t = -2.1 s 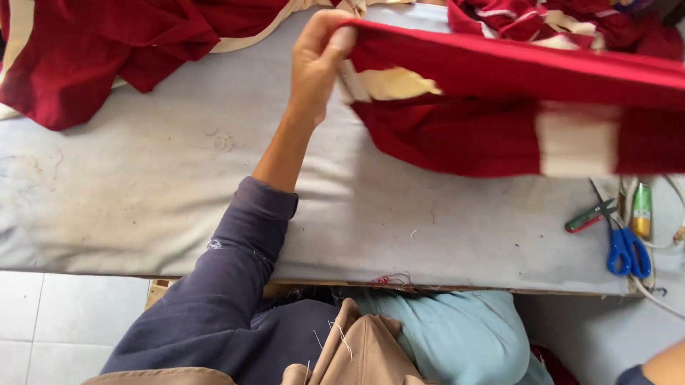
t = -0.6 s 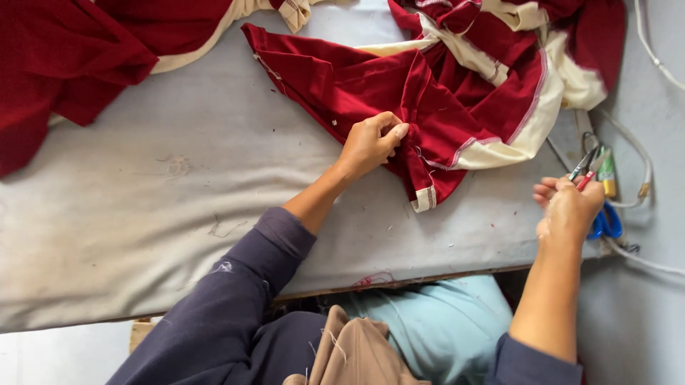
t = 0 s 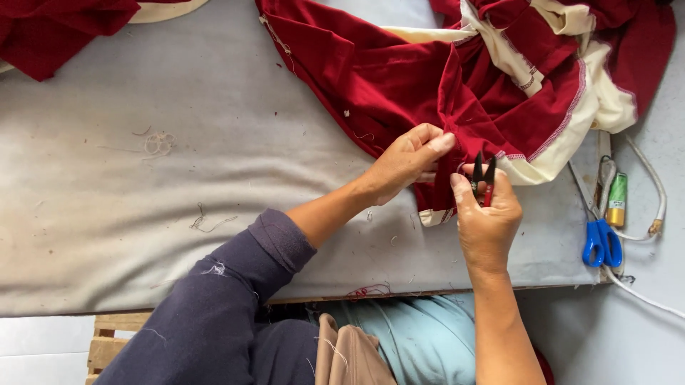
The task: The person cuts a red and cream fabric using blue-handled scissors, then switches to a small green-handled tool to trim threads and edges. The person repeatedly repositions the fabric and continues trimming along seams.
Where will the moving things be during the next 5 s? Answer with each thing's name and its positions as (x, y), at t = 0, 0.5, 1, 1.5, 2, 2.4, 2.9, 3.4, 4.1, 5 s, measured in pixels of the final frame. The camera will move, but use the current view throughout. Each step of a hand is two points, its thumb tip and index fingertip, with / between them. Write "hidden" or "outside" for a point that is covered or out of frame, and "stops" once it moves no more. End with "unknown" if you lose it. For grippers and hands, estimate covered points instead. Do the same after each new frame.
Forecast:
red and cream garment: (471, 91) (470, 99) (469, 103) (466, 102) (466, 106) (462, 98) stops
green and red thread snips: (483, 182) (473, 194) (468, 204) (471, 208) (479, 210) (479, 206) (479, 203) (475, 202) stops
left hand: (445, 142)/(446, 145) (453, 152)/(461, 158) (453, 163)/(458, 172) (456, 158)/(456, 171) (456, 167)/(457, 179) (433, 128)/(430, 126) (439, 136)/(444, 134) (443, 141)/(452, 140) (447, 144)/(454, 141) (454, 153)/(460, 153)
right hand: (456, 174)/(467, 166) (444, 187)/(457, 174) (448, 189)/(459, 174) (446, 195)/(458, 188) (462, 196)/(457, 194) (466, 216)/(450, 210) (465, 197)/(477, 194) (461, 197)/(475, 192) (468, 197)/(476, 195) (463, 200)/(470, 201)

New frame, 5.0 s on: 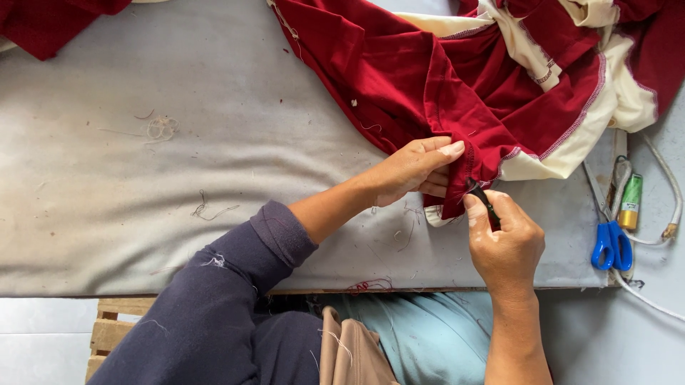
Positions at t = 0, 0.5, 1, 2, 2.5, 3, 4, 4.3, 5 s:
green and red thread snips: (485, 203) (470, 201) (472, 211) (479, 203) (496, 201) (482, 224) (526, 204) (552, 209) (462, 222)
left hand: (466, 146)/(472, 146) (470, 160)/(459, 176) (465, 148)/(466, 152) (455, 131)/(451, 130) (460, 138)/(454, 138) (468, 146)/(470, 150) (479, 185)/(480, 189) (469, 179)/(457, 192) (464, 156)/(474, 159)
right hand: (473, 196)/(480, 197) (461, 197)/(466, 193) (453, 198)/(459, 186) (460, 201)/(476, 198) (474, 195)/(490, 197) (450, 202)/(453, 209) (503, 191)/(499, 201) (524, 191)/(516, 195) (435, 215)/(443, 206)

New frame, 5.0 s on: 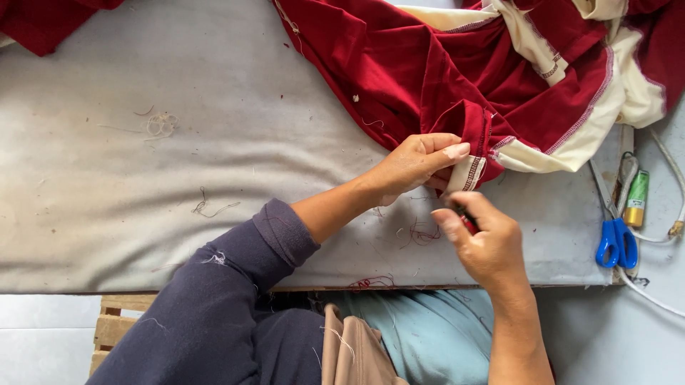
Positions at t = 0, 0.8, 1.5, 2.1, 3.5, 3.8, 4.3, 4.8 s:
green and red thread snips: (466, 219) (499, 197) (501, 202) hidden (495, 197) (490, 207) (484, 209) (517, 198)
left hand: (468, 152)/(478, 155) (471, 159)/(473, 170) (475, 166)/(482, 173) (469, 159)/(469, 165) (467, 154)/(469, 161) (465, 150)/(468, 157) (467, 151)/(469, 160) (482, 190)/(462, 198)
right hand: (438, 212)/(447, 202) (485, 190)/(491, 187) (476, 191)/(493, 190) (453, 216)/(450, 215) (483, 187)/(477, 194) (476, 195)/(476, 191) (466, 192)/(477, 190) (497, 186)/(497, 199)

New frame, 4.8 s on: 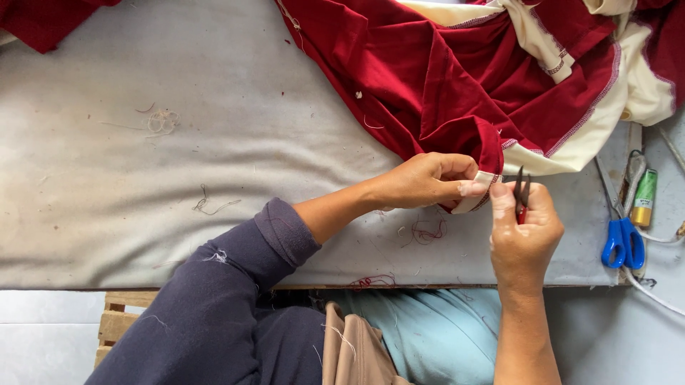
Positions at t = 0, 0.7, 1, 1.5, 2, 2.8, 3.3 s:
green and red thread snips: (521, 197) (500, 195) (522, 199) (510, 200) (574, 209) (492, 184) (490, 186)
left hand: (486, 189)/(465, 196) (474, 167)/(469, 176) (473, 149)/(480, 147) (477, 152)/(487, 142) (469, 150)/(458, 160) (455, 130)/(461, 136) (460, 135)/(464, 142)
right hand: (501, 185)/(502, 197) (482, 184)/(476, 182) (503, 184)/(502, 186) (484, 188)/(487, 197) (538, 194)/(530, 206) (489, 188)/(487, 188) (484, 188)/(483, 190)

